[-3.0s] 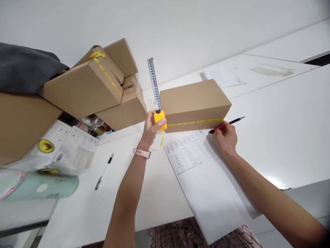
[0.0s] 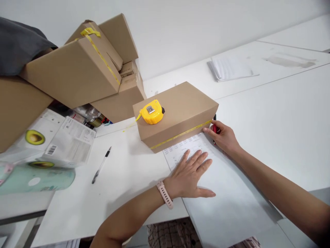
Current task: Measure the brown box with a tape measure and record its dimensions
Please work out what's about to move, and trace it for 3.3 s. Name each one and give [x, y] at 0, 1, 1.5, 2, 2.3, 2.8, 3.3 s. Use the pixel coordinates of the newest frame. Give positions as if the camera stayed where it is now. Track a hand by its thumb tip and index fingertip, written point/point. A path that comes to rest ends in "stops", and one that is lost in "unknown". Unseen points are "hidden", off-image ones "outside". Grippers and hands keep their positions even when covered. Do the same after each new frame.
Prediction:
left hand: [220, 200]/[212, 160] [209, 173]/[200, 151] [212, 170]/[200, 150] stops
right hand: [203, 129]/[204, 123] [196, 132]/[201, 138] [196, 134]/[205, 138] [195, 136]/[203, 139] [195, 135]/[203, 139] stops

